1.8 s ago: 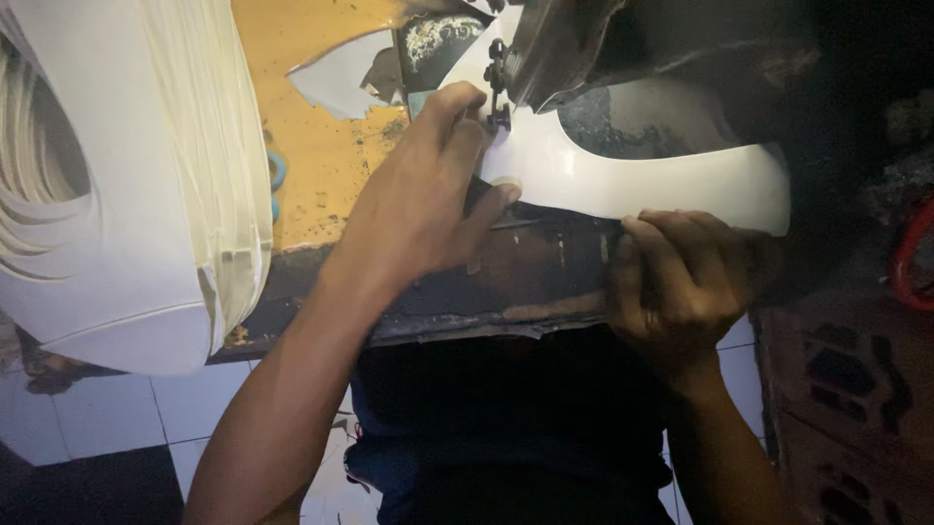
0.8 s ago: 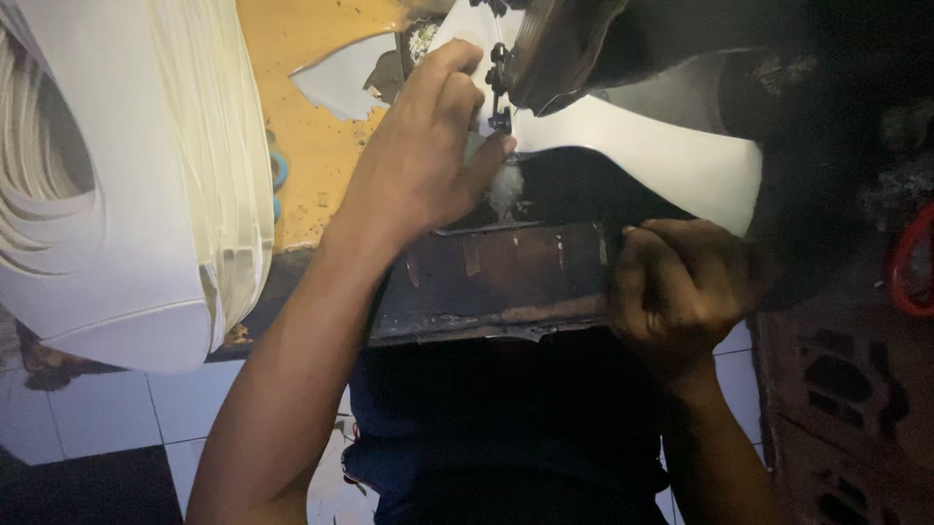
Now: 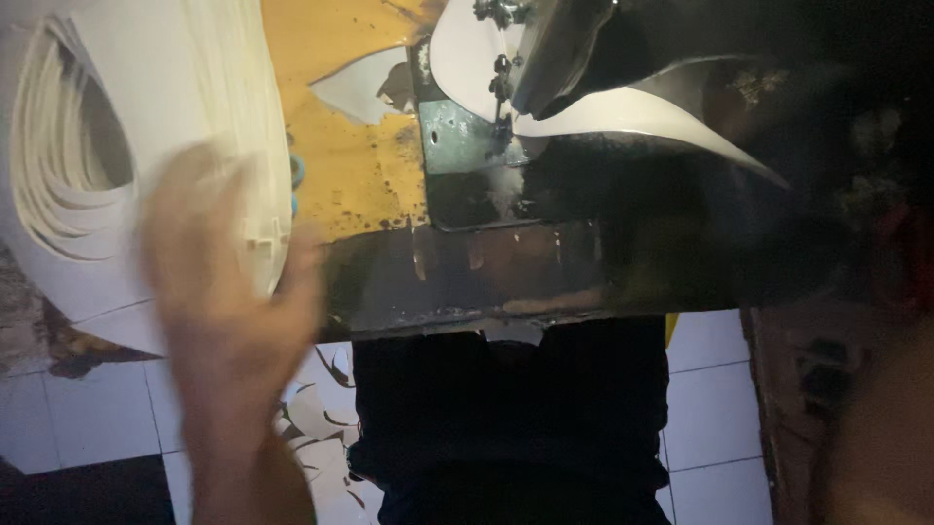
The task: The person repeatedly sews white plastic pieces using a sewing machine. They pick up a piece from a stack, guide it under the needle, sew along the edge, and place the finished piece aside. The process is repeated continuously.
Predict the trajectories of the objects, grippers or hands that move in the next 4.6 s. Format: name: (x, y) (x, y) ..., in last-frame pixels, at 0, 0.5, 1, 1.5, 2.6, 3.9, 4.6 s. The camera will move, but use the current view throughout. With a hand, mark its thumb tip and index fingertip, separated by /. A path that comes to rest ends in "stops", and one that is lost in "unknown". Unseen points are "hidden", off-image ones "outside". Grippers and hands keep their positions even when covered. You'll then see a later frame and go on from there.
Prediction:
white U-shaped plastic piece: (153, 182) (71, 283) (479, 291) (517, 254) (525, 209) (525, 182) (530, 178)
left hand: (317, 231)/(248, 170) (206, 325)/(65, 299) (496, 390)/(526, 321) (501, 273)/(501, 211) (518, 220)/(500, 154) (500, 243)/(491, 193) (505, 208)/(483, 152)
right hand: (640, 240)/(655, 227) (688, 211)/(686, 206) (728, 206)/(713, 208) (760, 239)/(785, 205) (700, 253)/(743, 215) (604, 286)/(636, 250) (611, 283)/(640, 246)

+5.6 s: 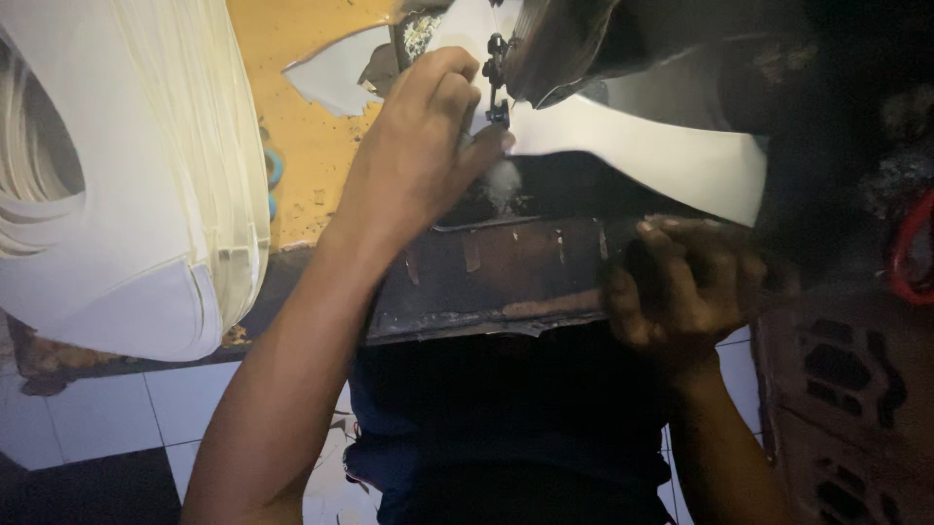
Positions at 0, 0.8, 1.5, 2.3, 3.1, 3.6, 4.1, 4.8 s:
white U-shaped plastic piece: (555, 128) (577, 101) (438, 32) stops
white U-shaped plastic piece: (131, 222) (131, 222) (120, 216) (493, 421) (524, 232) (529, 205) (536, 186) (530, 192)
left hand: (507, 142)/(465, 109) (500, 138)/(473, 75) (221, 295)/(64, 231) (418, 438)/(423, 415) (506, 256)/(490, 177) (512, 226)/(498, 142) (522, 209)/(494, 130) (490, 276)/(488, 208)
right hand: (619, 267)/(651, 226) (617, 265)/(645, 223) (616, 262)/(640, 218) (629, 265)/(648, 227) (729, 234)/(727, 225) (728, 146)/(717, 130) (782, 132)/(782, 116) (810, 125)/(817, 106)

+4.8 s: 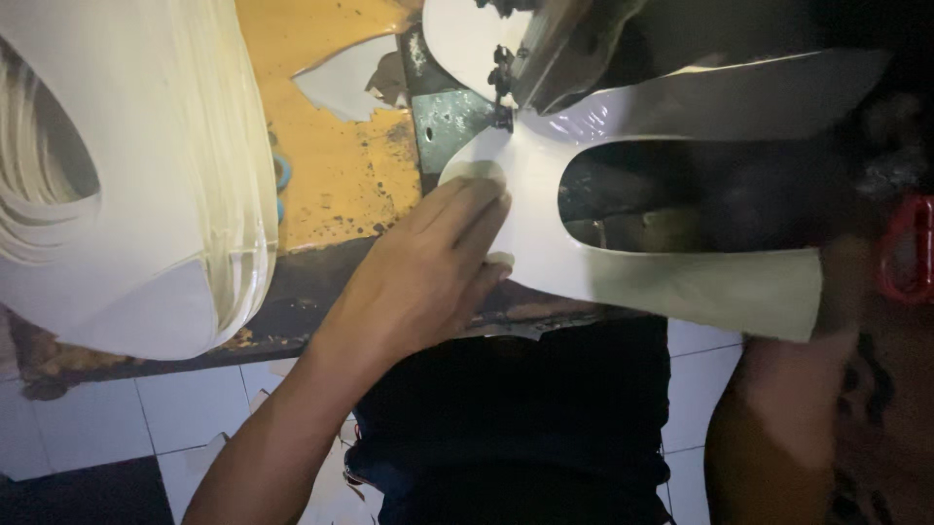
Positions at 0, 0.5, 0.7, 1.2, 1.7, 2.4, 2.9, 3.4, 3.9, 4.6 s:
white U-shaped plastic piece: (536, 193) (537, 177) (535, 170) (541, 163) (544, 160) (556, 145) (571, 128) (587, 115) (458, 55) (458, 55)
left hand: (500, 273)/(500, 206) (510, 249)/(502, 193) (509, 239)/(501, 185) (514, 216)/(506, 158) (515, 189)/(487, 148) (511, 149)/(481, 110) (508, 142)/(483, 105) (505, 142)/(488, 85) (389, 196)/(364, 141) outside
right hand: (807, 129)/(814, 111) (815, 135)/(824, 115) (821, 142)/(832, 120) (820, 202)/(842, 180) (811, 203)/(838, 178) (779, 210)/(794, 172) (824, 213)/(787, 174) (563, 265)/(575, 191) (544, 260)/(560, 183) (552, 249)/(563, 177)

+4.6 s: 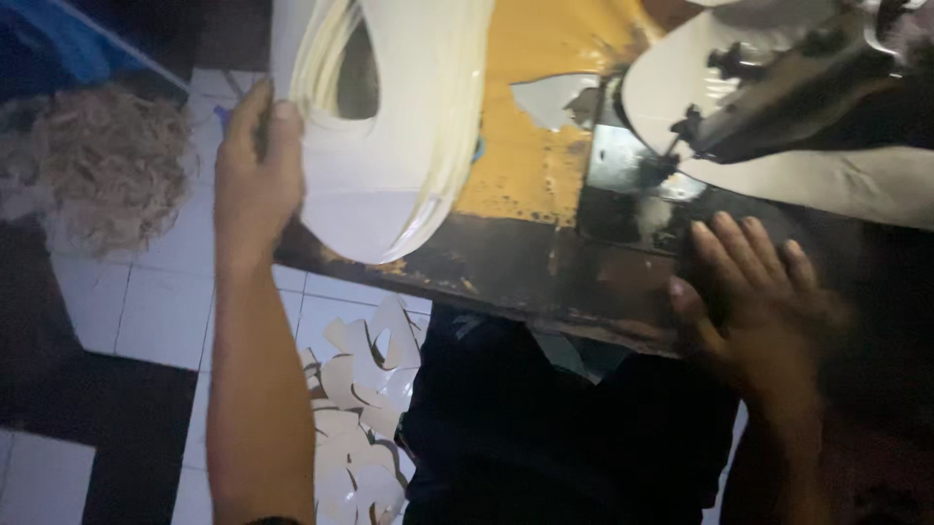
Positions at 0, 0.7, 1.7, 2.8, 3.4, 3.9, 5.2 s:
white U-shaped plastic piece: (372, 153) (368, 179) (632, 288) (681, 245) (684, 234) (685, 230) (691, 222)
left hand: (286, 110)/(268, 78) (311, 122)/(273, 99) (660, 304)/(661, 250) (660, 257)/(668, 207) (650, 271)/(662, 232) (645, 276)/(654, 228) (657, 232)/(640, 195)
right hand: (680, 283)/(704, 227) (692, 286)/(721, 236) (868, 275)/(897, 254) (725, 259)/(736, 219) (722, 305)/(737, 286) (761, 322)/(765, 318) (728, 303)/(741, 283)

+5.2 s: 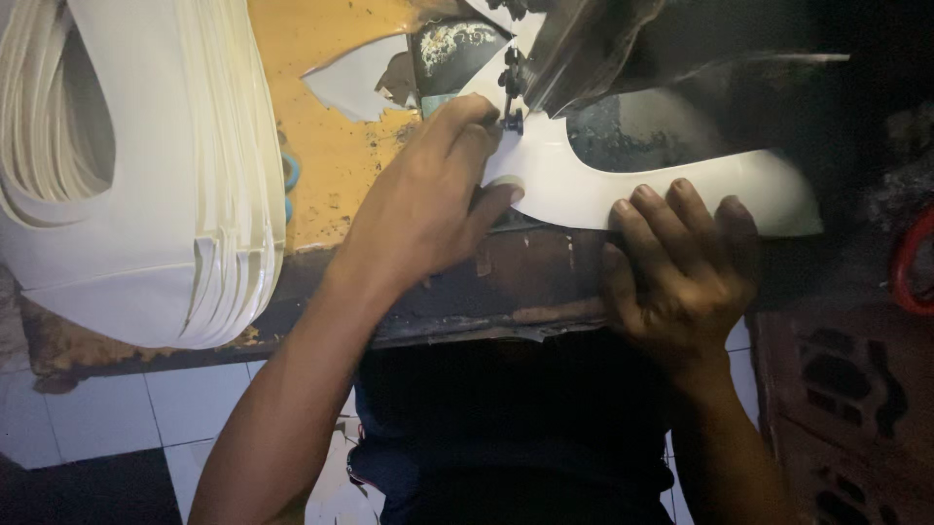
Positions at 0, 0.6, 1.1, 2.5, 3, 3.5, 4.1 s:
white U-shaped plastic piece: (547, 168) (558, 156) (570, 139) (614, 111) stops
white U-shaped plastic piece: (139, 226) (139, 226) (139, 226) (156, 201) (524, 375) (531, 249) (550, 217)
left hand: (515, 189)/(485, 152) (515, 163)/(484, 123) (511, 145)/(486, 94) (189, 254)/(105, 221) (476, 439)/(423, 371) (517, 289)/(514, 207) (511, 242)/(522, 177)
right hand: (613, 243)/(624, 214) (611, 236)/(627, 205) (613, 240)/(631, 207) (631, 233)/(643, 208) (635, 240)/(646, 218) (648, 248)/(657, 220) (586, 238)/(593, 171)

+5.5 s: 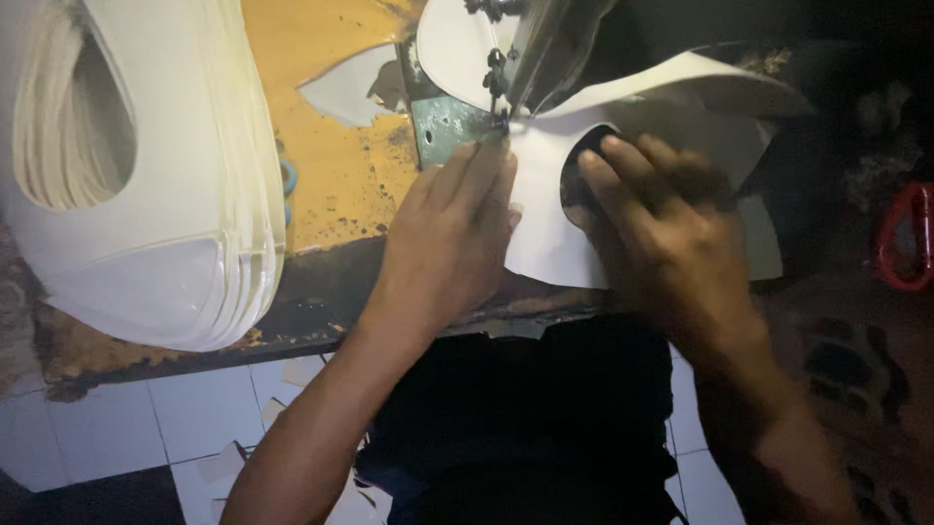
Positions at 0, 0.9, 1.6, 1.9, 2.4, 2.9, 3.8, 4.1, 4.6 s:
white U-shaped plastic piece: (539, 190) (541, 171) (540, 166) (541, 164) (543, 158) (548, 145) (575, 119) (587, 110) (598, 107)
left hand: (514, 218)/(509, 158) (513, 238)/(505, 185) (512, 210)/(501, 148) (508, 201)/(486, 144) (510, 177)/(482, 133) (509, 151)/(473, 121) (501, 150)/(481, 75) (497, 151)/(476, 70) (389, 227)/(341, 155)
right hand: (579, 217)/(593, 162) (609, 237)/(613, 229) (617, 239)/(619, 226) (617, 240)/(622, 226) (620, 237)/(626, 224) (617, 235)/(625, 222) (615, 234)/(632, 204) (607, 226)/(672, 176) (651, 157)/(680, 115)

